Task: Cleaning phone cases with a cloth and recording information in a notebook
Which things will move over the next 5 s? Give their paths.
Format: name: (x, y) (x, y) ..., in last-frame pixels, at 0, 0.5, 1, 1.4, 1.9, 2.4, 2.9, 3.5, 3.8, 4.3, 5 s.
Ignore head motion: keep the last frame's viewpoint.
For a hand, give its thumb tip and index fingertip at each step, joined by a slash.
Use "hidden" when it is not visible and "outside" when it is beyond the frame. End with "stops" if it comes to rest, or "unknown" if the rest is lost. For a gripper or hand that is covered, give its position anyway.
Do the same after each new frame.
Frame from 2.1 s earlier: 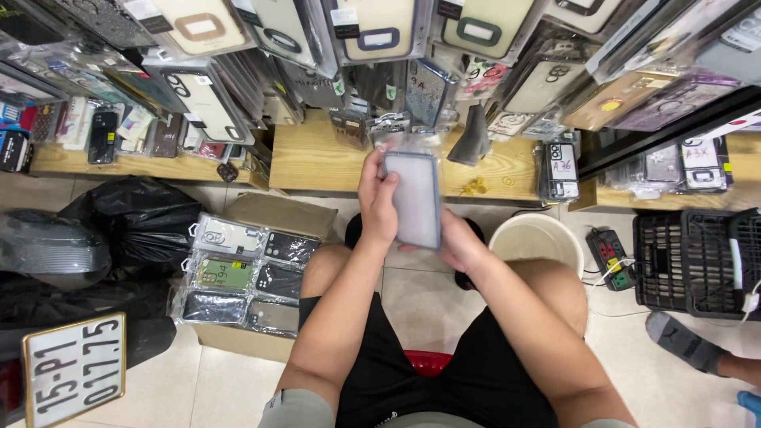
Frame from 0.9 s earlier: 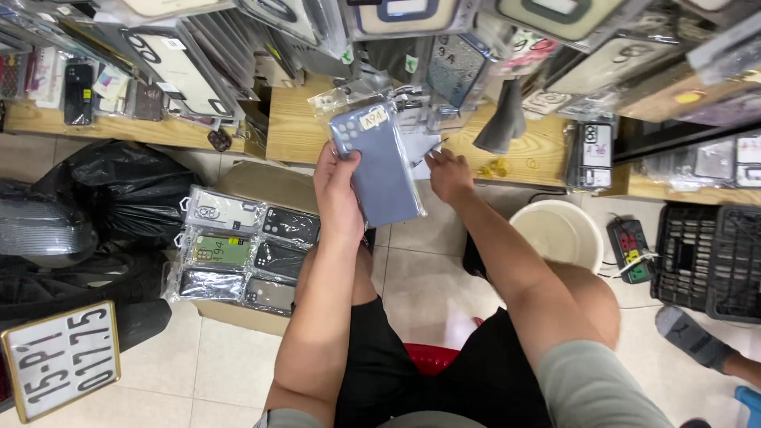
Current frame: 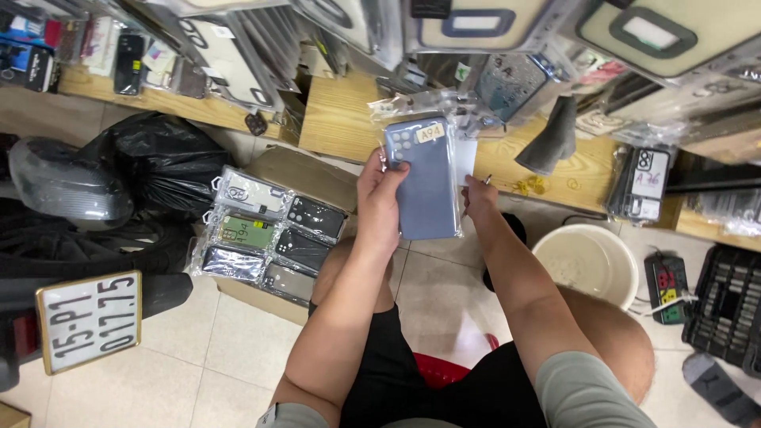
blue phone case bundle in plastic sleeves: (422, 174) (424, 174) (223, 217) (221, 227) (240, 230) stops
white lined notebook: (466, 160) (470, 184) (476, 217) (500, 218) (484, 223) (430, 166) (499, 211) (493, 216) (505, 230) (509, 241) (513, 246)
ballpoint pen: (486, 182) (507, 201) (542, 234) (550, 291) (531, 290) (518, 256) (728, 292) (606, 247) (619, 273) (635, 306) (628, 314)
left hand: (407, 166)/(406, 155) (405, 162)/(397, 154) (222, 225)/(217, 219) (223, 236)/(219, 241) (245, 250)/(220, 251) (380, 221)/(367, 150) (483, 235)/(469, 202) (486, 246)/(474, 206) (492, 265)/(487, 215) (492, 273)/(491, 225) (499, 279)/(498, 240)
right hand: (467, 175)/(466, 185) (450, 181)/(456, 184) (519, 245)/(529, 243) (532, 272)/(538, 253) (512, 274)/(523, 262) (471, 251)/(487, 243) outside/(688, 296) (713, 260)/(618, 233) (622, 249)/(619, 263) (581, 254)/(593, 264) (579, 254)/(580, 266)

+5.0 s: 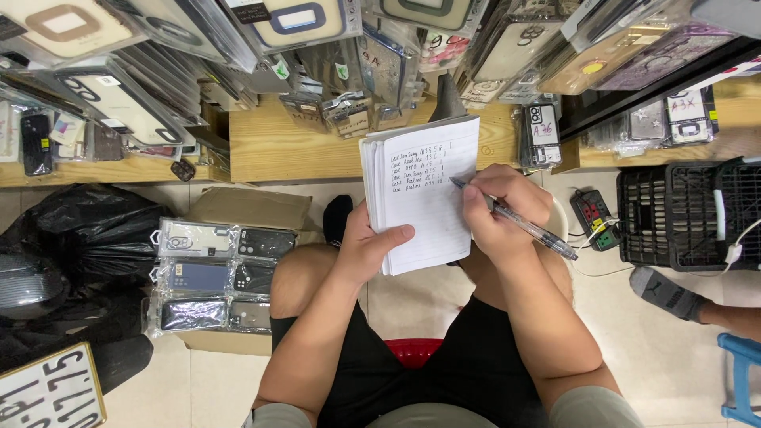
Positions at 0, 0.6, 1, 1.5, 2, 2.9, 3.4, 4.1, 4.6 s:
white lined notebook: (421, 195) (421, 195) (418, 196) (413, 192) (378, 191) (367, 184) (359, 153) (347, 139) (371, 148)
ballpoint pen: (514, 218) (514, 220) (512, 219) (509, 220) (432, 191) (397, 180) (378, 152) (349, 143) (370, 143)
left hand: (417, 227)/(408, 194) (418, 227)/(409, 195) (418, 227)/(409, 195) (413, 213)/(401, 181) (395, 199)/(379, 173) (440, 224)/(447, 206) (454, 228)/(457, 217) (469, 233)/(473, 214) (457, 279)/(469, 246)
right hand: (463, 181)/(471, 192) (463, 180)/(470, 194) (469, 176)/(476, 194) (513, 163)/(501, 145) (426, 160)/(431, 167) (390, 185)/(405, 178) (384, 157)/(395, 144) (373, 162)/(375, 140) (516, 145)/(523, 146)

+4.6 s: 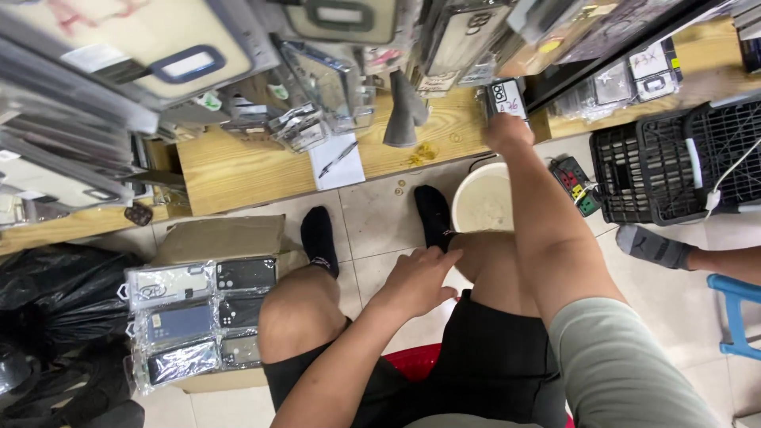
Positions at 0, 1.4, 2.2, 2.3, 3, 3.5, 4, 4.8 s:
packaged clear phone case marked A76: (508, 101) (489, 156) (335, 194) (330, 192) (318, 254) (319, 246) (336, 205) (257, 190)
grey cleaning cloth: (403, 114) (403, 114) (403, 114) (398, 115) (402, 118) (396, 120) (438, 144) (497, 205)
left hand: (452, 292)/(459, 255) (419, 230)/(405, 208) (297, 196)/(311, 169) (289, 194)/(306, 168) (318, 229)/(346, 234) (302, 224)/(334, 218) (304, 191)/(318, 192) (239, 195)/(240, 197)
right hand: (489, 131)/(496, 130) (509, 184)/(503, 182) (422, 125)/(426, 116) (405, 123)/(414, 108) (435, 109)/(422, 109) (439, 102)/(417, 105) (461, 113)/(462, 99) (504, 220)/(514, 207)

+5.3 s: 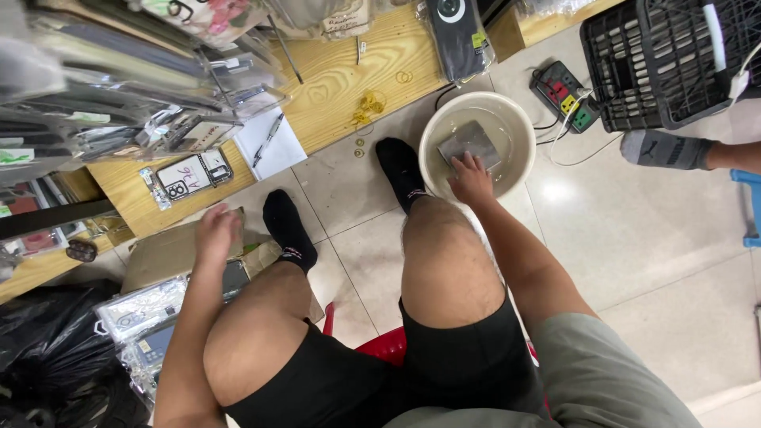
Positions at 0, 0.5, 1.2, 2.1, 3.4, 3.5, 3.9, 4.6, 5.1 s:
grey cleaning cloth: (467, 145) (465, 145) (438, 160) (438, 160) (438, 160) (438, 160) (341, 197) (350, 183) (362, 180)
white plastic basin: (477, 147) (477, 147) (476, 147) (425, 156) (273, 220) (282, 226) (298, 212) (323, 201) (344, 189)
left hand: (232, 215)/(226, 207) (237, 254)/(246, 253) (227, 283)/(235, 279) (219, 278)/(233, 278) (221, 272)/(220, 264) (252, 243)/(245, 244) (349, 241)/(348, 244) (376, 253)/(379, 254) (384, 254)/(385, 252)
right hand: (448, 179)/(452, 160) (456, 165)/(454, 165) (499, 174)/(525, 174) (487, 172)/(491, 161) (383, 159)/(391, 140) (366, 164)/(371, 149) (341, 207)/(338, 198) (342, 183)/(344, 171) (356, 199)/(352, 195)

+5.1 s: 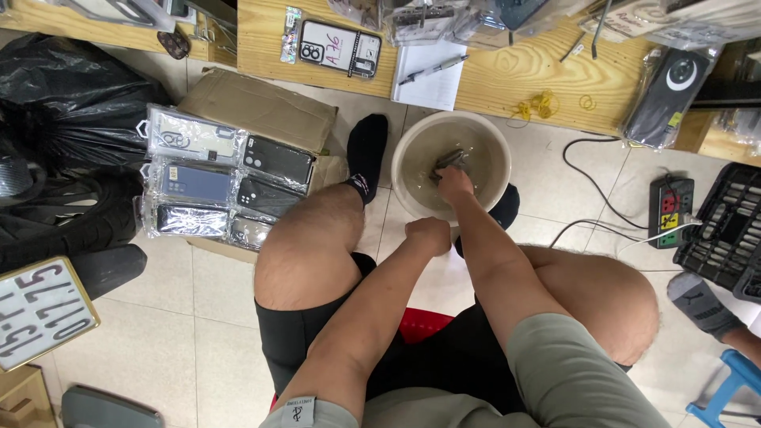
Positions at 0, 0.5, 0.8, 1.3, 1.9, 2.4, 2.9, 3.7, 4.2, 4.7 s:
grey cleaning cloth: (447, 164) (441, 177) (441, 179) (454, 195) (444, 176) (441, 171) (448, 188) (440, 186) (435, 185) (438, 178)
left hand: (441, 245)/(439, 243) (428, 218)/(425, 216) (437, 217)/(433, 175) (463, 189)/(461, 184) (444, 187)/(444, 163) (444, 186)/(440, 164) (424, 203)/(459, 170) (433, 188)/(433, 186) (433, 207)/(429, 205) (435, 206)/(438, 161)
right hand: (443, 180)/(438, 173) (459, 171)/(457, 182) (457, 193)/(458, 195) (472, 196)/(469, 194) (439, 211)/(461, 172) (445, 188)/(454, 176) (435, 202)/(440, 193) (443, 200)/(449, 200) (444, 194)/(446, 199) (438, 195)/(447, 177)

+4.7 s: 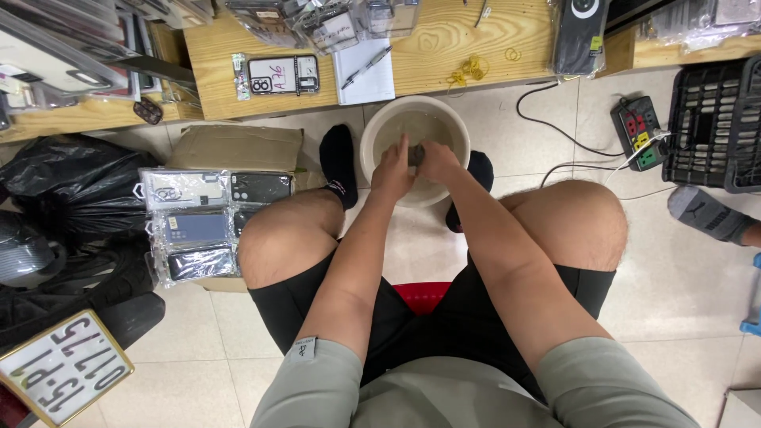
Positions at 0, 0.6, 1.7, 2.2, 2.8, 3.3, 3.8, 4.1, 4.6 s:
grey cleaning cloth: (415, 156) (422, 171) (411, 163) (418, 163) (421, 169) (415, 152) (411, 142) (414, 144) (413, 148)
left hand: (413, 176)/(403, 133) (417, 183)/(415, 157) (415, 180)/(411, 180) (415, 183)/(416, 142) (415, 169)/(412, 166) (416, 168)/(418, 171) (420, 160)/(416, 163) (421, 163)/(418, 163) (417, 157)/(406, 146)
right hand: (416, 167)/(421, 150) (421, 188)/(428, 179) (418, 155)/(418, 158) (420, 175)/(428, 175) (416, 183)/(429, 182) (416, 154)/(430, 151) (413, 144)/(426, 137) (421, 142)/(427, 139) (424, 160)/(430, 134)

